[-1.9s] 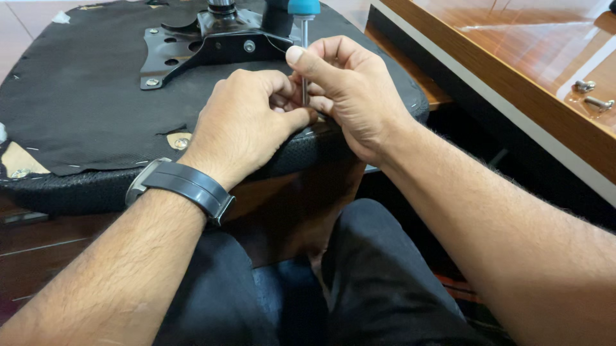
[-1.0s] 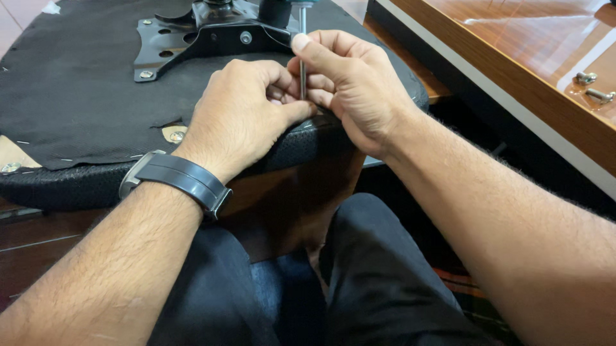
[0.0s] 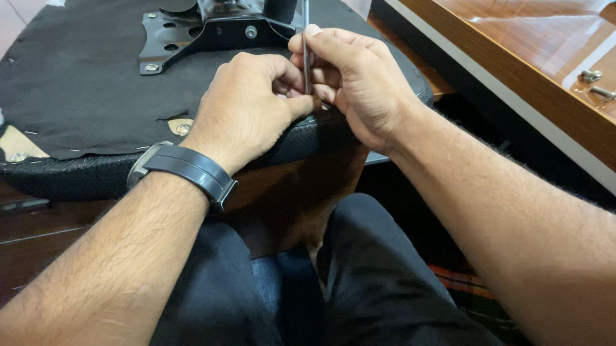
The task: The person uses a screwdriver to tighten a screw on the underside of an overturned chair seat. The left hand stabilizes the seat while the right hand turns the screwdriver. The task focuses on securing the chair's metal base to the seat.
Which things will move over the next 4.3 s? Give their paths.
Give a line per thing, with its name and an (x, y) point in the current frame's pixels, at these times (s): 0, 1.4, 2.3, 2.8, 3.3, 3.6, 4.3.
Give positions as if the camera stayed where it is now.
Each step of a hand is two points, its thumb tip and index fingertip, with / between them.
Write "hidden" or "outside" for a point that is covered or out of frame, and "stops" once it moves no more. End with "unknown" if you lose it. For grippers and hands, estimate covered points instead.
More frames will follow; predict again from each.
right hand: (313, 30)/(294, 53) (300, 44)/(307, 58) (305, 35)/(303, 51) (308, 39)/(292, 56) (303, 39)/(299, 59) (302, 39)/(299, 57) (302, 40)/(306, 58)

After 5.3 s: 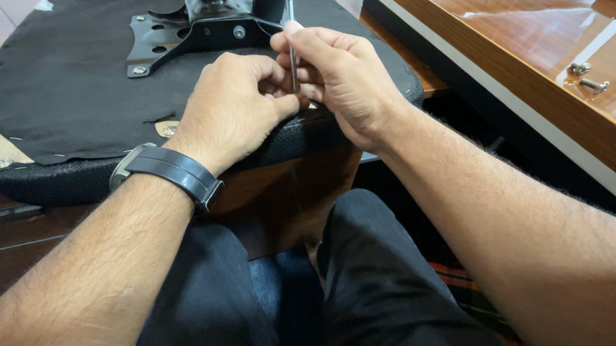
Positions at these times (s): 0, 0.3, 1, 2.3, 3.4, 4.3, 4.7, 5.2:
left hand: (297, 98)/(288, 93) (299, 99)/(288, 97) (300, 99)/(289, 97) (300, 100)/(285, 97) (304, 97)/(292, 92) (306, 90)/(291, 92) (300, 92)/(294, 91) (300, 96)/(294, 89)
right hand: (289, 34)/(274, 53) (285, 46)/(293, 53) (282, 48)/(291, 49) (285, 46)/(284, 43) (285, 48)/(292, 57) (282, 37)/(281, 62) (287, 41)/(276, 58) (291, 40)/(273, 41)

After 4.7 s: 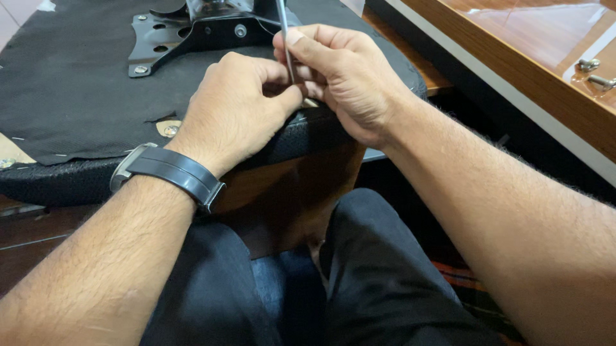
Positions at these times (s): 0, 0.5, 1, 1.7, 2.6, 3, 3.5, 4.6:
teal-handled screwdriver: (285, 31) (292, 30) (300, 29) (289, 30) stops
right hand: (290, 36)/(279, 54) (294, 35)/(276, 36) (295, 27)/(297, 40) (287, 43)/(291, 52) (289, 38)/(282, 46) (288, 43)/(292, 55) (282, 42)/(297, 47) (288, 41)/(290, 47)

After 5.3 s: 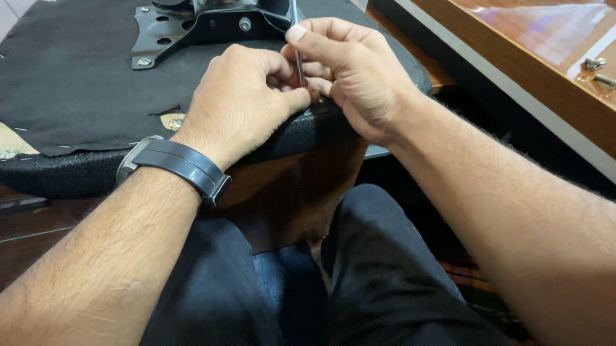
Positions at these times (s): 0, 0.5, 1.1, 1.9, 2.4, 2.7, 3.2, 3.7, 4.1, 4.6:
teal-handled screwdriver: (295, 27) (303, 21) (306, 20) (296, 22) (298, 26) (291, 25) (284, 23) (290, 21) (290, 22) (297, 18)
right hand: (297, 34)/(293, 44) (306, 25)/(284, 31) (311, 30)/(285, 41) (308, 31)/(284, 38) (287, 42)/(290, 45) (297, 38)/(283, 45) (301, 32)/(279, 49) (293, 31)/(292, 51) (286, 34)/(292, 50) (298, 29)/(290, 43)

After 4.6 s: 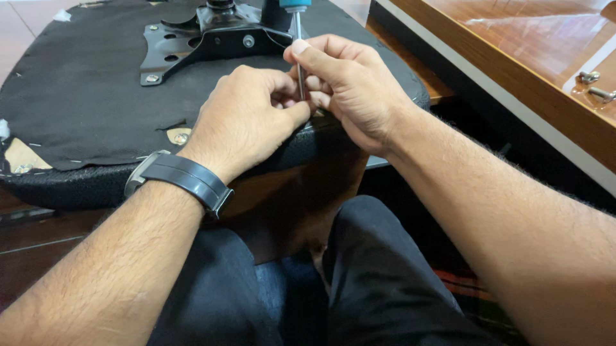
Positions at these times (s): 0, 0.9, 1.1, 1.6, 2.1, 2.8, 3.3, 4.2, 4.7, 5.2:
teal-handled screwdriver: (298, 37) (301, 38) (305, 41) (298, 44) (296, 40) (310, 37) (318, 42) (308, 44) (296, 41) (295, 44)
right hand: (299, 47)/(292, 60) (301, 48)/(286, 55) (299, 49)/(303, 54) (302, 46)/(291, 67) (299, 50)/(285, 58) (306, 42)/(288, 46) (297, 53)/(320, 60) (298, 56)/(309, 61) (299, 49)/(284, 63) (292, 48)/(273, 55)

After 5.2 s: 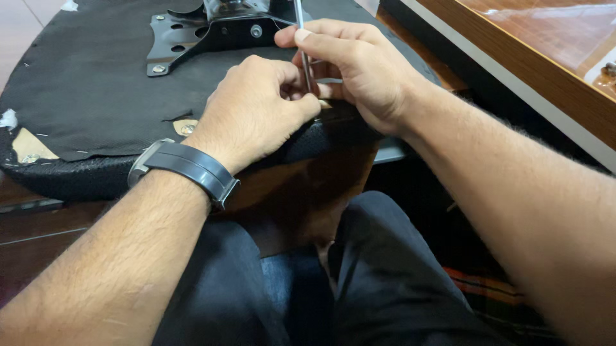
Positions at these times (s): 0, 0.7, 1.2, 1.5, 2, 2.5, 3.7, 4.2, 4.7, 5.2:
right hand: (298, 34)/(278, 43) (301, 45)/(293, 52) (297, 46)/(301, 49) (300, 39)/(302, 52) (298, 42)/(305, 46) (305, 35)/(297, 49) (306, 39)/(309, 47) (302, 37)/(302, 40) (308, 32)/(296, 47) (303, 37)/(301, 47)

